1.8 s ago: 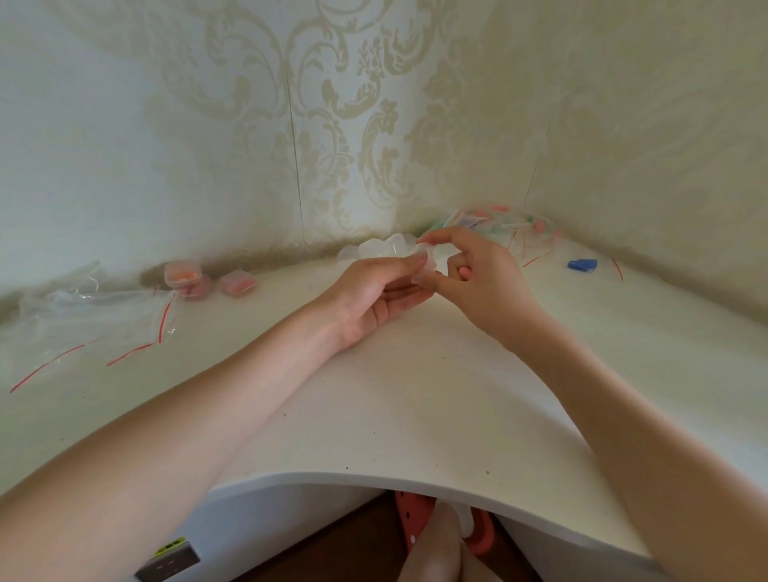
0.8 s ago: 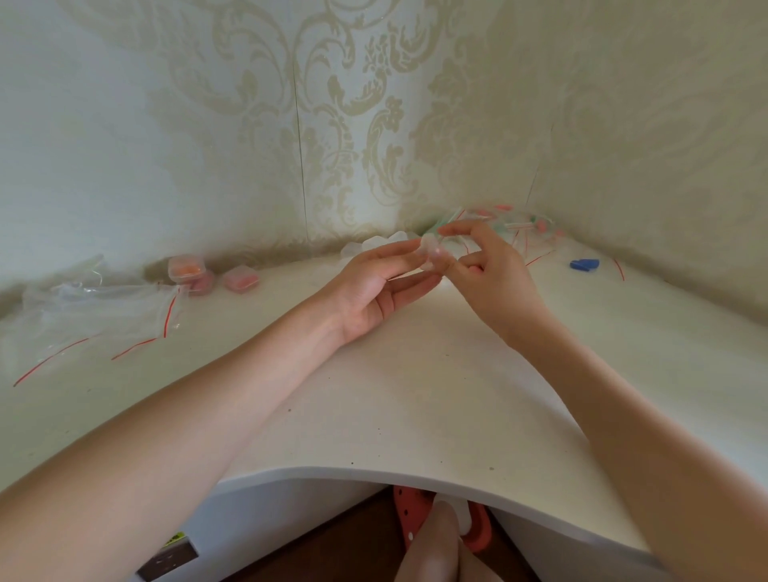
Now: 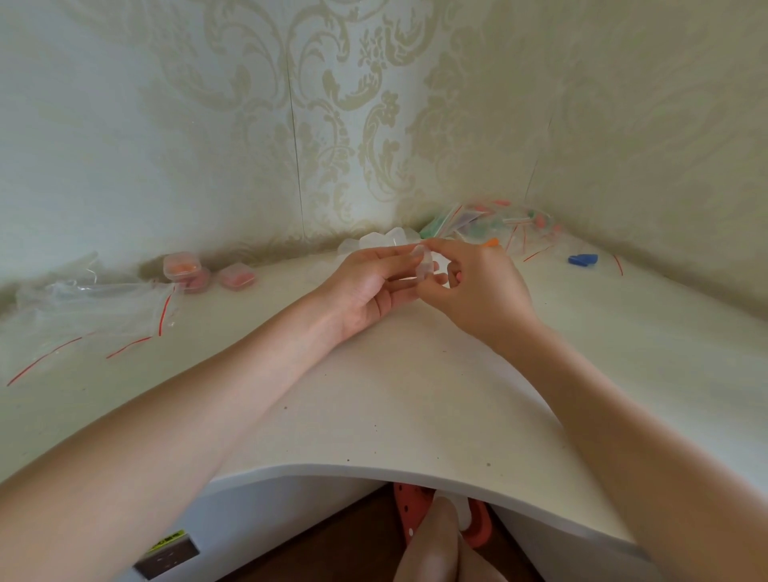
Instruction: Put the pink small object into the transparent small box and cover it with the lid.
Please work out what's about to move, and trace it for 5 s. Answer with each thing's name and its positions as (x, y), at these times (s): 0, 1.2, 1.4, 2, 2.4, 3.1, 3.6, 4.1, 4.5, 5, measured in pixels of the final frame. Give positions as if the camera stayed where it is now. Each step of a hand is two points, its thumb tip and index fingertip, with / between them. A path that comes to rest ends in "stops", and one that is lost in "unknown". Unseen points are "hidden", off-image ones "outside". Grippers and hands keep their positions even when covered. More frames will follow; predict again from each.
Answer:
left hand: (424, 254)/(435, 253) (424, 241)/(442, 261) (420, 238)/(434, 260) (425, 239)/(440, 251) (422, 258)/(434, 250) (421, 263)/(432, 244) (436, 294)/(440, 252) (427, 263)/(423, 255) (419, 249)/(426, 251) (423, 252)/(435, 250)
right hand: (424, 271)/(416, 253) (418, 266)/(423, 249) (419, 251)/(405, 250) (417, 269)/(428, 254) (418, 261)/(432, 246) (421, 266)/(428, 239) (433, 249)/(437, 276) (423, 264)/(418, 257) (417, 264)/(424, 250) (424, 245)/(426, 255)

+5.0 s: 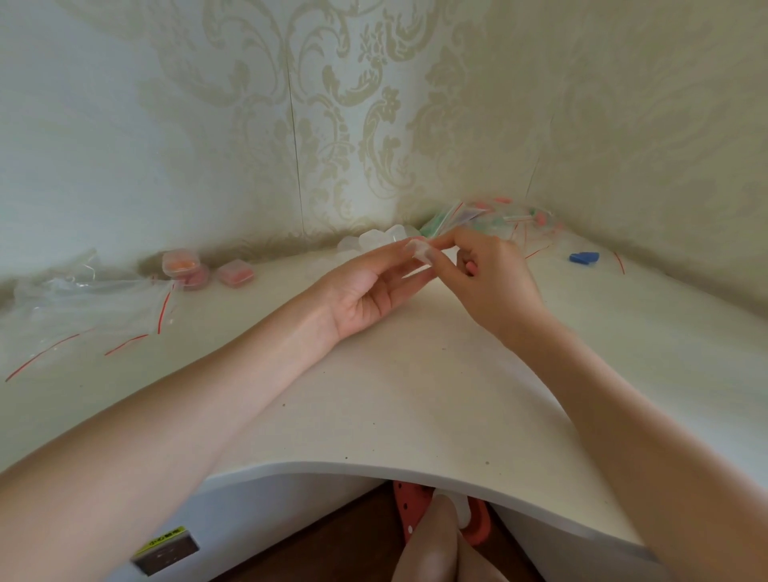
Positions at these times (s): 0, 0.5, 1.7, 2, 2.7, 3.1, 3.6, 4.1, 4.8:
small transparent lidded box: (421, 251) (440, 273) (429, 254) (417, 260) (425, 266) (431, 274) (411, 273) (409, 276) (429, 254)
pink earplugs: (470, 268) hidden (422, 262) (417, 267) (420, 275) (432, 280) (407, 276) (405, 278) (429, 254)
left hand: (423, 250)/(435, 247) (444, 269)/(452, 259) (421, 256)/(431, 251) (421, 259)/(418, 246) (425, 269)/(422, 253) (430, 272)/(421, 259) (411, 250)/(418, 253) (406, 271)/(419, 258) (423, 246)/(440, 247)
right hand: (424, 242)/(427, 252) (468, 225)/(450, 245) (424, 258)/(422, 261) (443, 227)/(428, 236) (435, 256)/(434, 255) (438, 265)/(426, 254) (435, 253)/(425, 263) (395, 284)/(385, 248) (420, 264)/(411, 234)

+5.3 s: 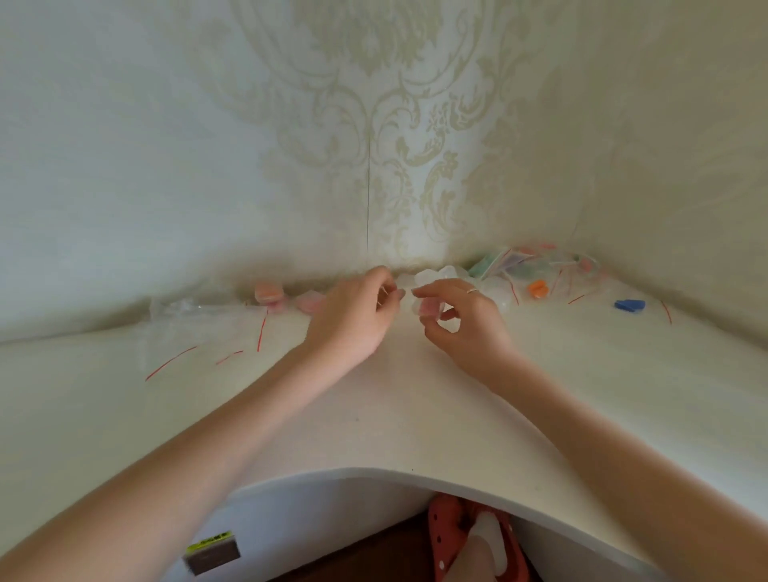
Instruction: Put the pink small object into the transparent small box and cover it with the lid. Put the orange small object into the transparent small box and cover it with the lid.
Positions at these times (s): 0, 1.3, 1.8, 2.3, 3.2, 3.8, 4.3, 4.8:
small transparent lidded box: (428, 308) (342, 293) stops
pink earplugs: (428, 310) (342, 294) stops
orange earplugs: (539, 289) (539, 289) (549, 302) (509, 267) (503, 297) (503, 299) (522, 300) (520, 302)
clear zip bag with red seal: (535, 290) (535, 290) (541, 299) (524, 262) (516, 284) (514, 284) (524, 285) (524, 287)
left hand: (397, 287)/(391, 294) (527, 324)/(527, 300) (498, 316)/(479, 294) (517, 277)/(499, 267) (489, 269)/(490, 277) (477, 264)/(480, 271) (488, 248)/(486, 253) (514, 268)/(520, 284)
right hand: (427, 317)/(413, 293) (545, 305)/(542, 270) (521, 298)/(544, 298) (525, 275)/(517, 263) (528, 272)/(525, 271) (531, 273)/(525, 282) (552, 279)/(548, 286) (513, 279)/(523, 289)

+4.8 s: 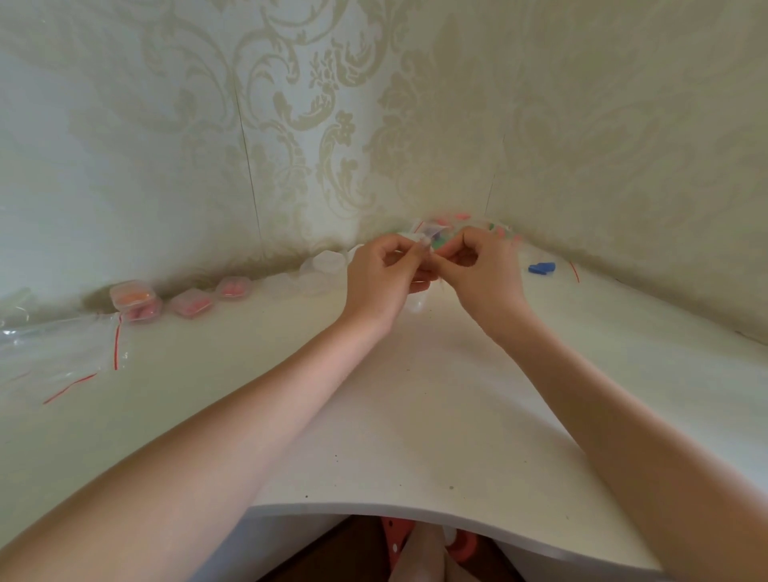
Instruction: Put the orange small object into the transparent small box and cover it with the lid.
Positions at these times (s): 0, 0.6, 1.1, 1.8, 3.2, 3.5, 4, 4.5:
orange earplugs: (421, 277) hidden hidden (426, 285) (437, 234) (424, 241) (451, 279) (452, 302)
clear zip bag with red seal: (427, 259) (432, 261) (427, 249) (421, 253) (436, 246) (397, 252) (364, 255) (66, 356)
left hand: (423, 240)/(430, 258) (420, 246)/(422, 258) (416, 240)/(419, 268) (409, 230)/(401, 256) (403, 243)/(405, 247) (361, 240)/(365, 241) (332, 231)/(330, 207) (49, 289)/(77, 281)
right hand: (423, 253)/(435, 262) (437, 243)/(445, 256) (431, 243)/(429, 269) (445, 267)/(426, 266) (441, 231)/(426, 232) (435, 239)/(417, 244) (462, 283)/(440, 278) (466, 303)/(448, 299)

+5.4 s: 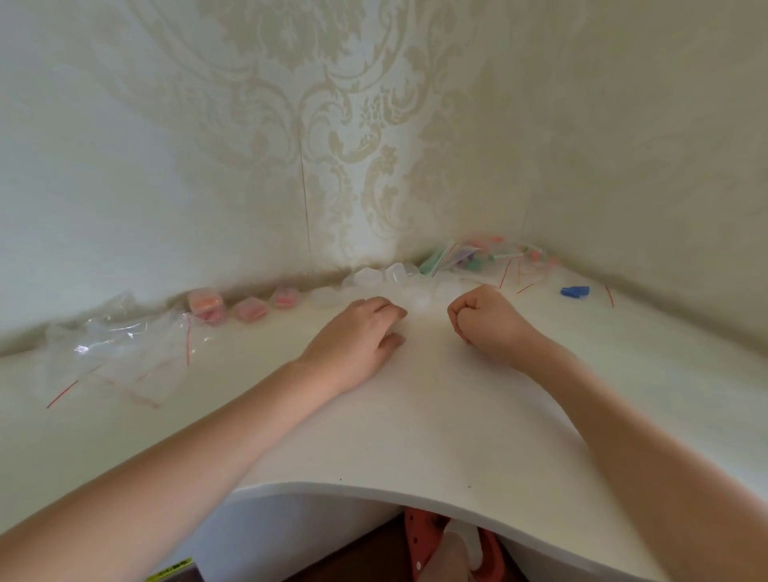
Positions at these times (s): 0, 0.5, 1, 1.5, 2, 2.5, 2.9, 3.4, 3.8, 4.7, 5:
orange earplugs: hidden hidden hidden hidden hidden hidden (471, 290) (432, 287) (422, 297) (402, 318) (401, 317)
small transparent lidded box: (397, 330) (405, 325) (396, 317) (409, 314) (406, 295) (415, 306) (414, 310) (416, 310) (414, 310) (400, 315) (401, 314)
left hand: (403, 331)/(405, 304) (414, 344)/(418, 307) (406, 334)/(405, 298) (420, 335)/(415, 309) (402, 298)/(419, 293) (415, 307)/(426, 320) (409, 311)/(430, 313) (405, 303)/(428, 315) (406, 306)/(423, 309) (406, 314)/(422, 312) (404, 313)/(419, 312)
right hand: (476, 328)/(469, 337) (444, 303)/(415, 313) (390, 304)/(396, 315) (400, 309)/(409, 317) (405, 310)/(411, 282) (440, 269)/(436, 282) (461, 282)/(442, 285) (409, 296)/(411, 289) (397, 316)/(385, 296) (405, 316)/(403, 310) (406, 314)/(394, 300)

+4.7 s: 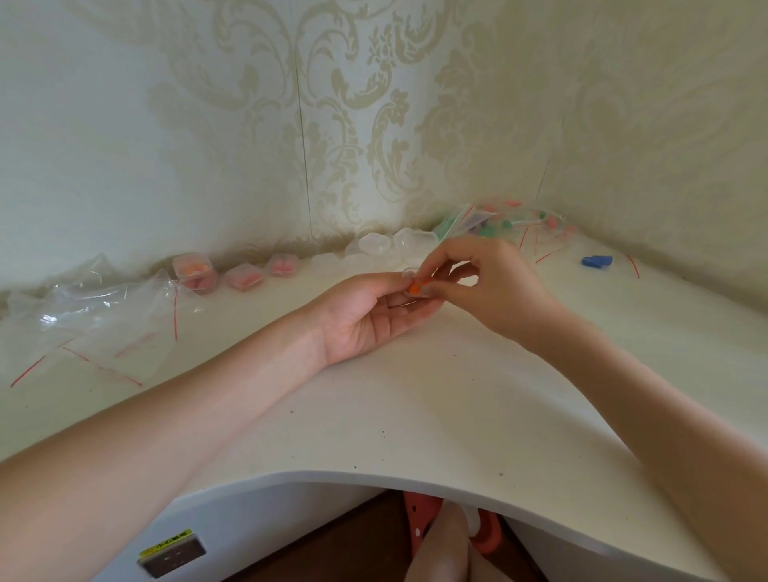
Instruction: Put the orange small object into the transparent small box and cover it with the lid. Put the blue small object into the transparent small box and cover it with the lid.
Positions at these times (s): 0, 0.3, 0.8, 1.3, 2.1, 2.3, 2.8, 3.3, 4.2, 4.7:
orange earplugs: (415, 288) (414, 287) (418, 286) (417, 289) (221, 257) (244, 268) (234, 261) stops
small transparent lidded box: (414, 284) (414, 283) (418, 283) (418, 285) (217, 250) (244, 263) (234, 260) stops
blue earplugs: (596, 260) (596, 260) (596, 260) (596, 260) (596, 260) (596, 260) (596, 260) (592, 265) (493, 247) (499, 270)
clear zip bag with red seal: (611, 263) (611, 263) (611, 263) (611, 263) (611, 263) (611, 263) (611, 263) (598, 264) (496, 237) (501, 250)
left hand: (422, 284)/(438, 281) (420, 282)/(435, 281) (403, 253)/(437, 283) (417, 278)/(431, 278) (215, 226)/(210, 227) (239, 252)/(233, 246) (327, 228)/(318, 234) (497, 271)/(499, 269) (488, 239)/(469, 240) (475, 228)/(459, 231)
right hand: (420, 286)/(419, 279) (422, 283)/(410, 267) (437, 243)/(414, 247) (442, 269)/(413, 248) (442, 280)/(427, 277) (447, 283)/(432, 281) (482, 259)/(465, 250) (587, 265)/(595, 266) (516, 247)/(508, 256) (526, 241)/(523, 247)

